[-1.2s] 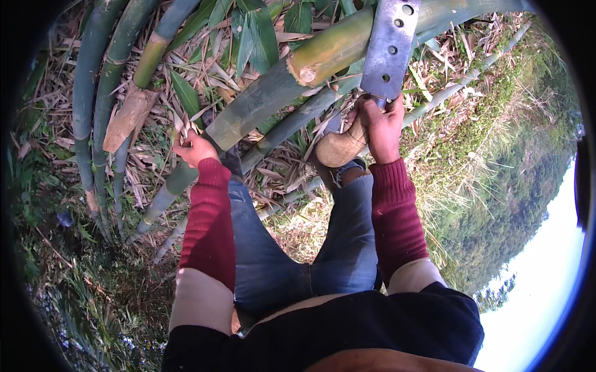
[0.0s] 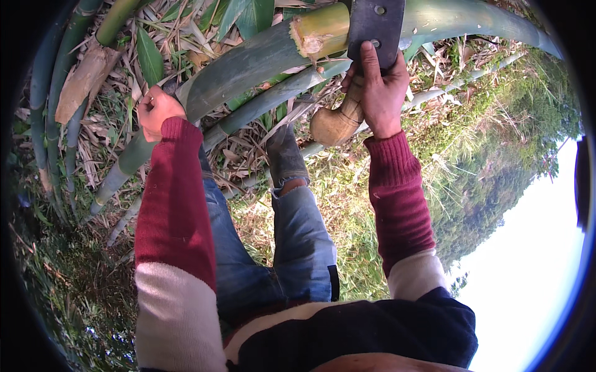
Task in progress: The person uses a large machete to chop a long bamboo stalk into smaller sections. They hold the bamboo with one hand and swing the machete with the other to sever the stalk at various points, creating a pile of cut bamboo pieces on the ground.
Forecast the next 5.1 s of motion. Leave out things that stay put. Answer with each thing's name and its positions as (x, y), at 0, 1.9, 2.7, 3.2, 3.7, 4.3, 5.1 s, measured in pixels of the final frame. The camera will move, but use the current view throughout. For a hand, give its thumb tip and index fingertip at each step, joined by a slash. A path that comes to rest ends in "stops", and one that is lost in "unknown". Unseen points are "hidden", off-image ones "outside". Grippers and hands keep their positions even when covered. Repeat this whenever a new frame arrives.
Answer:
machete with wooden handle: (372, 51) (297, 77) (381, 36) (301, 65) (379, 15) (356, 26) (367, 34)
left hand: (155, 88)/(156, 96) (161, 91)/(165, 94) (167, 92)/(165, 94) (168, 92)/(159, 94) (176, 89)/(167, 92) (173, 89)/(165, 94) (168, 90)/(162, 94)
right hand: (363, 45)/(363, 49) (307, 75)/(320, 74) (357, 46)/(364, 53) (313, 55)/(325, 60) (360, 16)/(364, 30) (346, 32)/(355, 47) (347, 44)/(355, 56)

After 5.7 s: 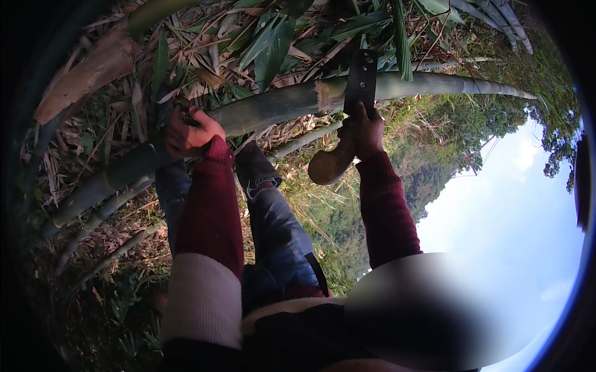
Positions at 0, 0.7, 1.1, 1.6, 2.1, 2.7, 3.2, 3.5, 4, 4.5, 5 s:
machete with wooden handle: (359, 100) (358, 83) (304, 99) (365, 83) (314, 115) (338, 105) (357, 100) (341, 134) (327, 114) (392, 101) (332, 113)
left hand: (192, 106)/(179, 108) (196, 105)/(178, 107) (193, 105)/(173, 111) (190, 106)/(174, 110) (183, 104)/(168, 109) (173, 106)/(158, 112) (169, 106)/(158, 108) (151, 110)/(140, 109) (125, 104)/(124, 111) (130, 96)/(134, 96) (137, 100)/(138, 100)
right hand: (349, 104)/(347, 108) (353, 79)/(356, 91) (322, 94)/(324, 105) (351, 82)/(350, 95) (330, 115)/(330, 115) (342, 109)/(340, 110) (353, 108)/(354, 106) (353, 110)/(354, 106) (330, 116)/(330, 109) (358, 114)/(356, 109) (330, 117)/(330, 109)

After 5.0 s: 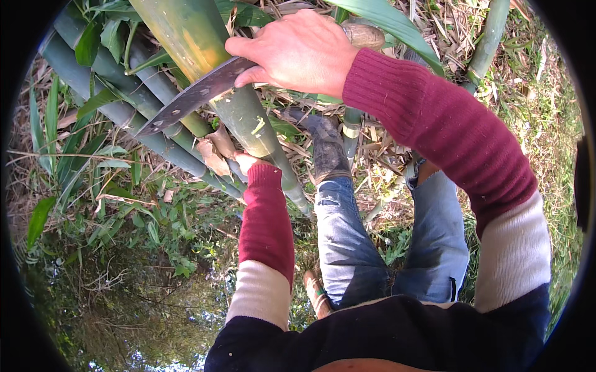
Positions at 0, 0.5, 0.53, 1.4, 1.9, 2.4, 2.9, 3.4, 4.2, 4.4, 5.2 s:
machete with wooden handle: (223, 77) (200, 33) (210, 69) (287, 156) (304, 36) (348, 118) (385, 103) (347, 169) (256, 108) (196, 109) (168, 66)
left hand: (236, 149)/(249, 140) (236, 151)/(246, 143) (236, 149)/(247, 142) (301, 241)/(302, 238) (290, 225)/(285, 214) (201, 189)/(184, 181) (255, 115)/(214, 77) (268, 131)/(231, 80) (159, 155)/(152, 138) (109, 175)/(105, 163) (108, 125)/(96, 108)
right hand: (242, 69)/(254, 41) (232, 82)/(243, 50) (242, 94)/(250, 64) (294, 150)/(300, 137) (247, 29)/outside (357, 130)/(370, 112) (378, 114)/(381, 111) (337, 179)/(342, 172) (236, 125)/(266, 113) (175, 136)/(217, 83) (143, 113)/(192, 77)

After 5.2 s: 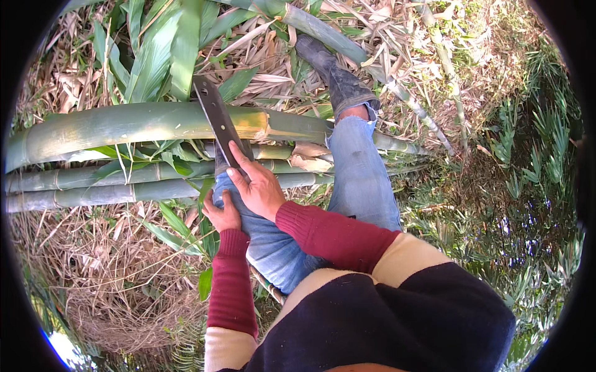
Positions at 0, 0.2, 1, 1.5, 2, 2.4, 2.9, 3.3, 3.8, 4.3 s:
machete with wooden handle: (231, 144) (248, 136) (243, 137) (274, 141) (284, 136) (272, 121) (260, 108) (272, 117) (279, 101) (282, 77)
left hand: (226, 192)/(211, 192) (219, 191)/(206, 191) (214, 189)/(204, 190) (214, 190)/(206, 190) (221, 192)/(213, 193) (223, 192)/(216, 192) (227, 194)/(219, 194) (228, 193)/(221, 192) (215, 187)/(207, 186) (186, 168)/(190, 152)
right hand: (238, 168)/(245, 139) (241, 161)/(252, 134) (241, 162)/(252, 136) (268, 145)/(274, 122) (271, 141)/(271, 122) (276, 130)/(273, 121) (256, 108)/(266, 117) (265, 111)/(282, 120) (279, 111)/(279, 97) (287, 82)/(276, 74)

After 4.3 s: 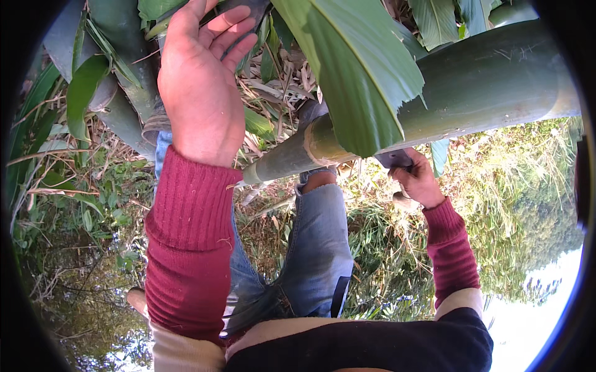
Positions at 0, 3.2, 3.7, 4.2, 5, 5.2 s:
machete with wooden handle: (396, 160) (342, 118) (329, 104) (341, 88) (364, 58) (322, 117)
right hand: (393, 168)/(391, 146) (357, 107)/(355, 80) (354, 100)/(359, 79) (354, 126)/(359, 121) (351, 95)/(346, 96) (331, 136)/(326, 134)

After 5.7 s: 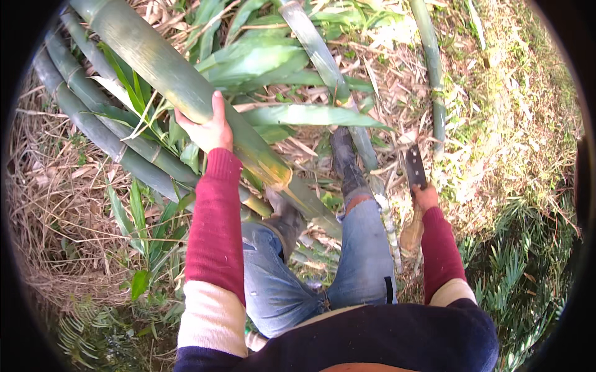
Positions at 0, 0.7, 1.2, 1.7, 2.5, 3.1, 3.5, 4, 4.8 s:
machete with wooden handle: (417, 179) (401, 144) (442, 160) (447, 241) (411, 259) (390, 249) (380, 223) (362, 261) (397, 285)
left hand: (221, 93)/(178, 106) (237, 98)/(193, 106) (299, 237)/(289, 232) (238, 233)/(224, 221) (528, 170)/(530, 161) (509, 185)/(510, 181) (484, 242)/(486, 241) (477, 255)/(478, 253) (474, 257)/(474, 254)
right hand: (413, 187)/(417, 189) (405, 160)/(414, 149) (440, 182)/(450, 169) (442, 244)/(444, 241) (412, 258)/(402, 259) (392, 246)/(384, 244) (381, 221)/(376, 216) (369, 257)/(363, 253) (402, 284)/(394, 285)

